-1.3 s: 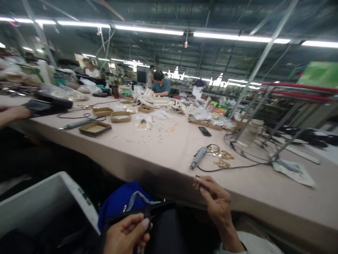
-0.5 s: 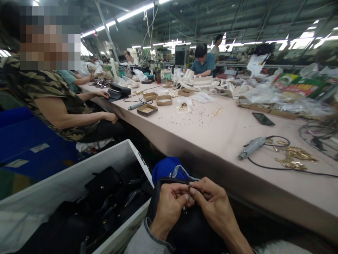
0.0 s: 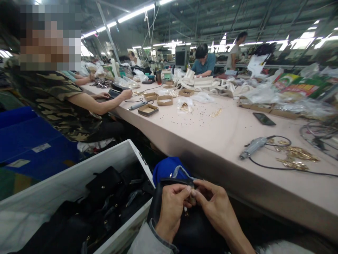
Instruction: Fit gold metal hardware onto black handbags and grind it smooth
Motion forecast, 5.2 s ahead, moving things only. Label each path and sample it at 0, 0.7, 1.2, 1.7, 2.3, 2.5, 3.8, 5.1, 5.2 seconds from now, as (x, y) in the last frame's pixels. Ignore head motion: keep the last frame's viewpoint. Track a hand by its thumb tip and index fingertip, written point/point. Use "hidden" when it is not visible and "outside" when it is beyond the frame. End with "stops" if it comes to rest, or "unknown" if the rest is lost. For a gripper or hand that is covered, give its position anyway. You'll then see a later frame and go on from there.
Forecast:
black handbag: (190, 229) (193, 230) (194, 230) (191, 230) (190, 232) (189, 234) (193, 231) (191, 236) (190, 235)
gold metal zipper pull: (192, 195) (193, 198) (202, 201) (195, 197) (194, 199) (193, 199) (193, 200) (192, 205) (191, 205)
left hand: (193, 187)/(195, 192) (196, 190)/(194, 196) (196, 195)/(195, 197) (194, 200)/(198, 197) (192, 202)/(199, 200) (195, 199)/(198, 198) (198, 191)/(191, 200) (197, 198)/(191, 203) (196, 198)/(191, 202)
right hand: (192, 190)/(192, 184) (195, 196)/(194, 190) (203, 194)/(204, 200) (196, 188)/(195, 190) (193, 189)/(192, 192) (193, 188)/(193, 187) (194, 202)/(194, 214) (191, 211)/(194, 219) (192, 210)/(194, 219)

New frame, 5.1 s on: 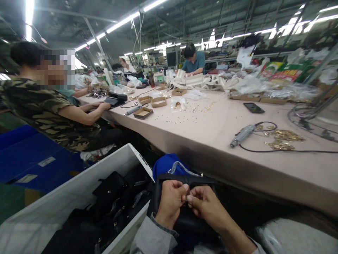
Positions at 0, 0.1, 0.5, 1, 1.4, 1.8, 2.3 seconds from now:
black handbag: (186, 217) (185, 217) (185, 218) (193, 203) (192, 202) (192, 203) (191, 207)
left hand: (190, 185)/(185, 190) (190, 185)/(185, 189) (189, 181)/(182, 187) (186, 169)/(188, 167) (185, 168)/(187, 170) (186, 170)/(188, 171) (186, 175)/(188, 172)
right hand: (186, 197)/(190, 204) (187, 196)/(189, 204) (193, 195)/(182, 194) (187, 166)/(186, 169) (187, 167)/(186, 170) (186, 162)/(190, 174) (186, 167)/(187, 170)

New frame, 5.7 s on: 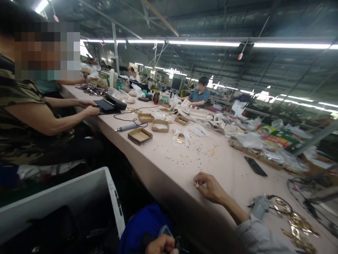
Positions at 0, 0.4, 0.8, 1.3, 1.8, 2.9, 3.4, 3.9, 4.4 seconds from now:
gold metal zipper pull: (197, 184) (198, 188) outside outside outside outside outside outside outside
right hand: (200, 188)/(195, 188) (200, 187)/(197, 182) (187, 244)/(186, 241) (179, 248)/(179, 253) (180, 245)/(180, 243) outside/(177, 253) outside outside outside

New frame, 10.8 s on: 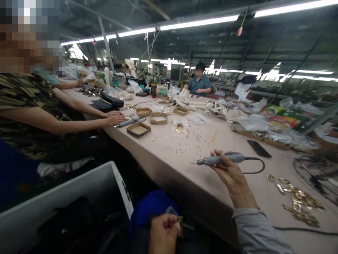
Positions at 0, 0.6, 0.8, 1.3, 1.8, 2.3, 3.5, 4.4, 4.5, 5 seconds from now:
black handbag: (185, 246) outside outside outside outside outside outside stops
gold metal zipper pull: (181, 225) (186, 228) (185, 228) (186, 228) (185, 229) (185, 231) (185, 234) stops
grey corded rotary tool: (223, 159) (228, 212) (227, 213) (227, 213) (227, 214) (229, 216) (229, 217) (233, 221) (234, 221) (236, 235)
left hand: (181, 224)/(182, 224) (184, 226)/(185, 223) (184, 226)/(186, 223) (185, 225)/(186, 223) (187, 225)/(187, 226) (186, 226)/(187, 227) (185, 223)/(187, 230) stops
right hand: (221, 155)/(222, 154) (227, 204)/(225, 199) (226, 205)/(225, 200) (226, 205)/(224, 201) (226, 208)/(225, 203) (227, 210)/(226, 203) (227, 210)/(225, 203) (229, 214)/(228, 206) (228, 215)/(228, 206) (222, 228)/(226, 211)

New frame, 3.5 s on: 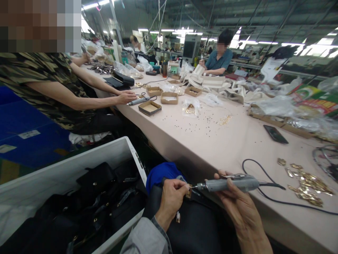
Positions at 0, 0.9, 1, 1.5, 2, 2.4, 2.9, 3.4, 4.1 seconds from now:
black handbag: (190, 226) (190, 225) (190, 226) (190, 227) (191, 228) (190, 228) (191, 229) (193, 231) (192, 240)
grey corded rotary tool: (230, 184) (233, 186) (234, 186) (234, 194) (233, 195) (230, 194) (225, 188) (216, 177) (216, 177)
left hand: (189, 185)/(190, 190) (189, 186)/(190, 190) (188, 186)/(190, 190) (187, 187)/(190, 190) (186, 188)/(190, 190) (186, 188)/(191, 190) (188, 190)/(192, 191) (190, 194)/(192, 201) (187, 198)/(191, 197)
right hand: (229, 179)/(228, 174) (231, 180)/(230, 176) (229, 181)/(230, 175) (223, 187)/(228, 177) (217, 188)/(224, 177) (213, 188)/(219, 179) (207, 184)/(213, 175) (197, 176)/(201, 170) (196, 177)/(201, 170)

